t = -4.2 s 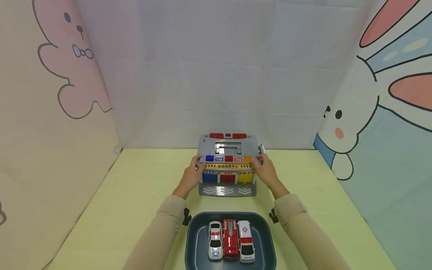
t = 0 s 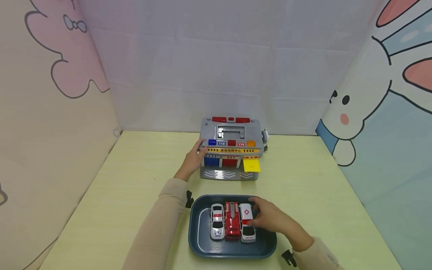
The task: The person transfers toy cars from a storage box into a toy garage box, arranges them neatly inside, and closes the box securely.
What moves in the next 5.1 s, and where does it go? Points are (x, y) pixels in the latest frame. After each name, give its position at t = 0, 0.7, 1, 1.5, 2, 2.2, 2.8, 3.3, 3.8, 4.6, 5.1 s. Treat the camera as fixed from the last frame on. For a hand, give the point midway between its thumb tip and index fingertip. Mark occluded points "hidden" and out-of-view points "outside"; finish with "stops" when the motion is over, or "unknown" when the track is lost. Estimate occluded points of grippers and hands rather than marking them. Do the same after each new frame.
white toy ambulance: (247, 223) (247, 222) (247, 222) (247, 222) (247, 222) (248, 221) (247, 220) (246, 219) (248, 218) (260, 205) (268, 192)
right hand: (247, 212) (245, 215) (245, 215) (245, 215) (245, 215) (246, 214) (246, 214) (245, 213) (247, 212) (259, 198) (269, 185)

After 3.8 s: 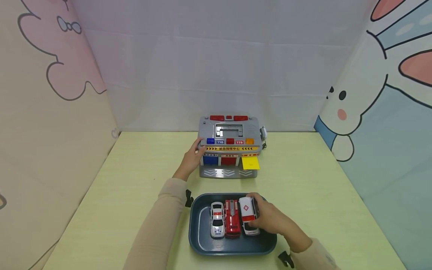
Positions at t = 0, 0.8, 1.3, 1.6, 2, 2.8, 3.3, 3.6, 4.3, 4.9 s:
white toy ambulance: (248, 216) (260, 202) (268, 190) (270, 185) (271, 179) (265, 179) (257, 180) (254, 179) (251, 178) (249, 178)
right hand: (247, 210) (258, 195) (268, 182) (270, 179) (272, 174) (266, 173) (258, 173) (256, 173) (252, 171) (250, 170)

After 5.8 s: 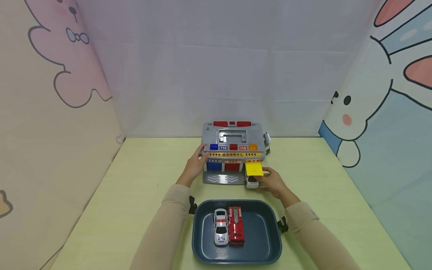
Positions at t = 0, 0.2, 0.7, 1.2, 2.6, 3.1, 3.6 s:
right hand: (256, 172) (256, 172) (255, 174) (256, 173) (259, 167) (260, 166) (263, 165)

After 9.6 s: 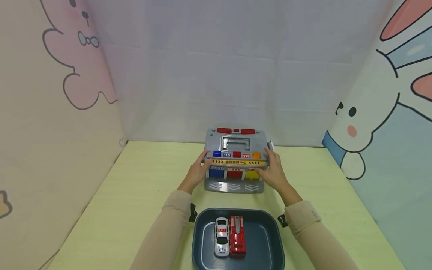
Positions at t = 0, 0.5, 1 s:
right hand: (260, 159) (256, 153) (249, 150)

